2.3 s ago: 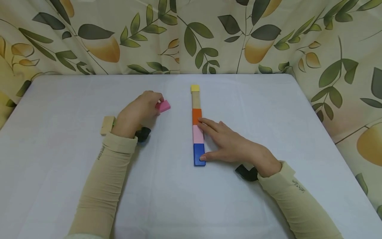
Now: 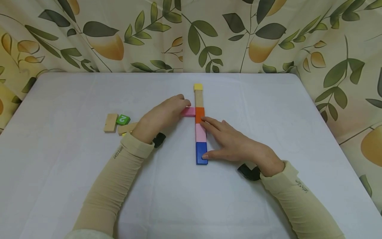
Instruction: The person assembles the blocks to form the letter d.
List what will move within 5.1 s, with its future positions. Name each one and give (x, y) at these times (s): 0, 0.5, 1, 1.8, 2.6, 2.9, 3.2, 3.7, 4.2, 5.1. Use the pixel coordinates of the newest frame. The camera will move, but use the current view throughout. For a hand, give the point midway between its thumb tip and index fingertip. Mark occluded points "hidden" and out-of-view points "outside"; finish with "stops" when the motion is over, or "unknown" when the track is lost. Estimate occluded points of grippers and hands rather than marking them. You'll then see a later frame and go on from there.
light blue square tile: hidden hidden hidden hidden (141, 139) (143, 136) (144, 136) (153, 133) (158, 127) (166, 117)
left hand: (194, 112) (193, 114) (194, 114) (177, 109) (160, 131) (156, 137) (156, 138) (164, 135) (167, 131) (176, 116)

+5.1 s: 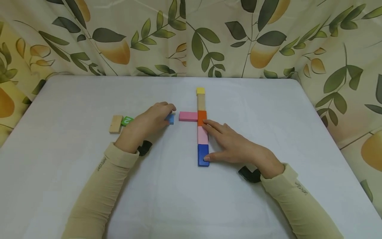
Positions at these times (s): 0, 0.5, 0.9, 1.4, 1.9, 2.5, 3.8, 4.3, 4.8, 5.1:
left hand: (179, 118) (180, 118) (180, 118) (182, 118) (182, 118) (182, 118) (175, 113) (157, 115) (154, 125) (152, 127)

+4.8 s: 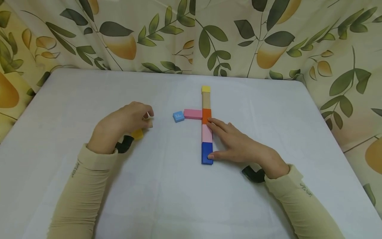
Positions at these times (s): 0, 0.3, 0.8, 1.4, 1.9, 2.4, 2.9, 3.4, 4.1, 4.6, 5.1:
plain wooden rectangular block: (145, 124) (145, 124) (154, 123) (164, 122) stops
left hand: (159, 122) (157, 124) (165, 121) (174, 121) (172, 124) (173, 126) (177, 125) (176, 126) (174, 125) stops

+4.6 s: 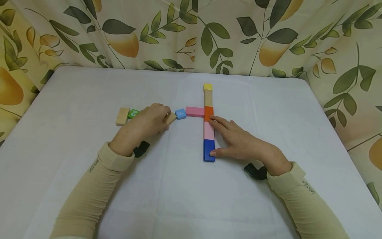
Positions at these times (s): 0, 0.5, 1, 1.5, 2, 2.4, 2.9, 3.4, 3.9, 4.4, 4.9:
yellow square tile: (140, 132) (140, 132) (140, 132) (140, 132) (141, 131) (144, 133) (147, 136) (151, 140) (155, 139) (156, 138) (157, 137)
left hand: (176, 122) (175, 123) (172, 117) (159, 117) (154, 131) (155, 133) (157, 138) (159, 141) (163, 141) stops

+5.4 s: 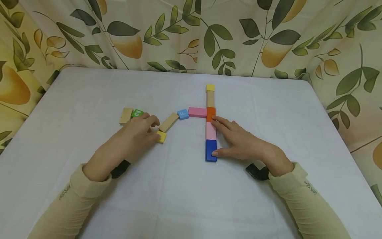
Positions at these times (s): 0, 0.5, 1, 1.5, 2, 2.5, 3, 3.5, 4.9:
green number 2 tile: (137, 114) (137, 114) (141, 115) (140, 115) (147, 121) (153, 126) (154, 128) (154, 131) (175, 145)
left hand: (166, 133) (153, 116) (150, 116) (149, 117) (156, 125) (164, 129) (164, 133) (165, 138) (185, 149)

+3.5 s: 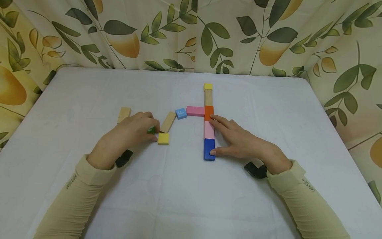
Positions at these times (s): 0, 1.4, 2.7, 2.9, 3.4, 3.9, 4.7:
green number 2 tile: (152, 130) (173, 145) stops
left hand: (163, 138) (183, 148) (179, 146) (178, 147) (168, 133) (147, 114) (136, 113)

